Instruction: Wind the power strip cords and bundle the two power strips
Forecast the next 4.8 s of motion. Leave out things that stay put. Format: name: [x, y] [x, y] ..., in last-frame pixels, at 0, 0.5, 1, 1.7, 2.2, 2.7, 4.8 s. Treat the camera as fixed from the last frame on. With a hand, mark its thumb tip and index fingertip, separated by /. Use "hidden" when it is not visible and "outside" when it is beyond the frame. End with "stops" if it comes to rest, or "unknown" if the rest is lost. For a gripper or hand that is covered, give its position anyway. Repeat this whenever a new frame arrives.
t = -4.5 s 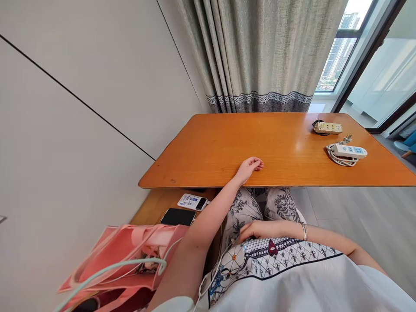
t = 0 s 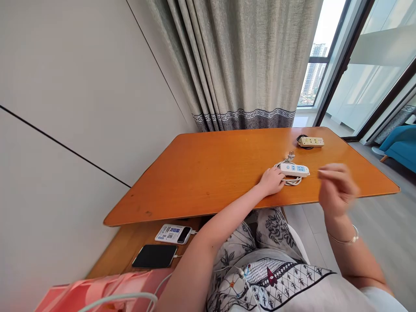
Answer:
white power strip with white cord: [294, 170] [294, 171] [293, 173] [240, 131] [139, 128] [125, 128] [359, 134]
left hand: [285, 182]/[284, 181] [284, 164]/[283, 164] [279, 179]/[281, 169] [239, 139]/[237, 143] [148, 128]/[156, 134] [140, 126]/[148, 134] [224, 162]/[224, 157]
right hand: [314, 176]/[308, 169] [283, 183]/[280, 181] [286, 186]/[282, 185] [322, 167]/[323, 175] unknown

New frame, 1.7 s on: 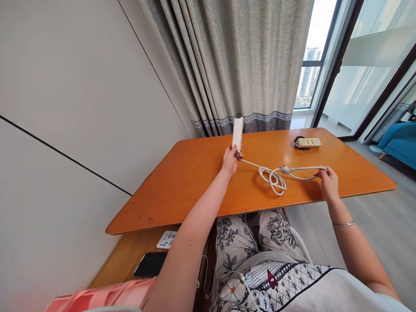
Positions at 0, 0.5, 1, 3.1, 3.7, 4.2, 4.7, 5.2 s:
white power strip with white cord: [238, 134] [141, 136] [129, 136] [351, 133] [358, 152] [348, 156] [346, 157] [344, 158]
thin white cable: [246, 286] [246, 286] [246, 286] [246, 286] [246, 286] [246, 286] [242, 277] [263, 238]
left hand: [238, 142]/[235, 147] [149, 136]/[157, 141] [141, 134]/[149, 141] [223, 165]/[223, 160] [169, 151]/[159, 148] [220, 164]/[217, 162] [238, 286]/[253, 268] [260, 243]/[264, 243]

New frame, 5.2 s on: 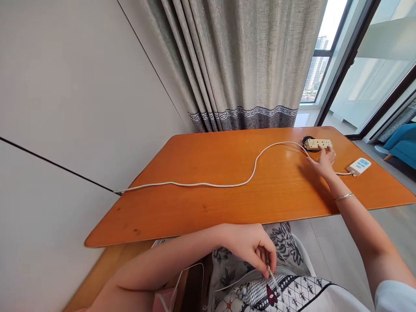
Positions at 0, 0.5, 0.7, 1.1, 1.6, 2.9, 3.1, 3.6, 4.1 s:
yellowed power strip with black cord: [319, 144] [320, 143] [320, 143] [320, 143] [320, 143] [327, 126] [328, 123] [317, 117] [334, 128]
left hand: [266, 280]/[270, 277] [265, 264]/[271, 264] [265, 265]/[269, 262] [266, 269]/[270, 259] [268, 273]/[264, 262] [278, 167]/[277, 161] [275, 157]/[275, 150] [281, 141]/[278, 143] [256, 152]/[252, 150]
right hand: [306, 157]/[318, 147] [304, 146]/[313, 139] stops

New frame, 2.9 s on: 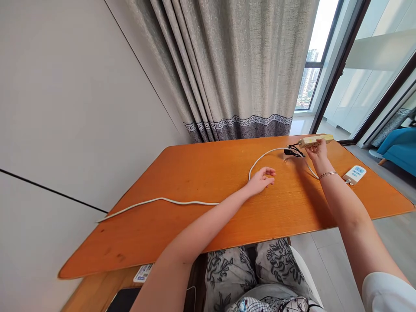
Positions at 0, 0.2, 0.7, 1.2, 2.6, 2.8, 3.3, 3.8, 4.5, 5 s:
white power strip with white cord: [355, 174] [355, 174] [355, 174] [355, 174] [355, 174] [355, 174] [355, 174] [351, 174] [347, 177] [349, 180]
yellowed power strip with black cord: [322, 135] [323, 132] [311, 128] [329, 139] [372, 186] [373, 182] [373, 182] [366, 183] [368, 184] [372, 189]
left hand: [274, 180]/[274, 173] [272, 169]/[271, 162] [277, 154]/[274, 155] [252, 165]/[247, 163] [162, 186]/[152, 184] [197, 178]/[194, 173] [223, 194]/[223, 196] [181, 189]/[181, 188] [222, 183]/[224, 180] [226, 176]/[225, 174]

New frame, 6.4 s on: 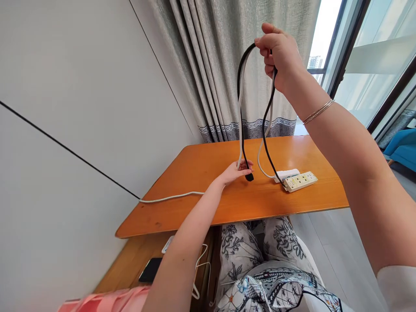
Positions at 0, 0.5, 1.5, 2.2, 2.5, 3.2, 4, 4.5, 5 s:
white power strip with white cord: [287, 175] [302, 169] [285, 168] [269, 171] [252, 177] [248, 171] [262, 173] [262, 170] [260, 168]
yellowed power strip with black cord: [300, 181] [304, 179] [294, 181] [275, 186] [249, 199] [251, 187] [261, 193] [255, 193] [245, 183]
left hand: [253, 172]/[252, 164] [293, 157]/[286, 149] [278, 175]/[277, 177] [260, 168]/[260, 176] [240, 158]/[239, 165] [238, 150]/[237, 156] [250, 158]/[258, 159] [257, 158]/[255, 158] [253, 148]/[250, 150]
right hand: [258, 45]/[260, 26] [263, 13]/[266, 4] [287, 43]/[288, 23] [302, 50]/[301, 39] [311, 110]/[312, 107] [291, 176]/[290, 176] [257, 125]/[257, 137] [256, 135]/[259, 135] [257, 143]/[256, 142]

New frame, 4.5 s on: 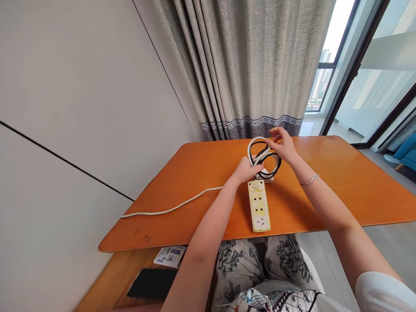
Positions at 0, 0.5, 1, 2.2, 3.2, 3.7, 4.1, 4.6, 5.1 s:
white power strip with white cord: [267, 178] [265, 173] [268, 171] [272, 174] [274, 169] [274, 169] [264, 172] [269, 176] [272, 177]
yellowed power strip with black cord: [259, 205] [247, 191] [250, 188] [249, 190] [252, 189] [253, 187] [250, 192] [253, 197] [253, 201]
left hand: [263, 167]/[261, 167] [259, 154]/[255, 155] [262, 151]/[257, 153] [266, 155]/[259, 147] [274, 167]/[270, 153] [273, 168]/[265, 139] [268, 169]/[264, 137] [260, 171]/[270, 143] [261, 153]/[268, 146]
right hand: [263, 139]/[266, 139] [263, 147]/[262, 146] [267, 145]/[266, 144] [266, 142]/[264, 142] [271, 142]/[267, 144] [271, 138]/[271, 141] [266, 141]/[267, 143] [270, 141]/[271, 144] [271, 152]/[267, 149]

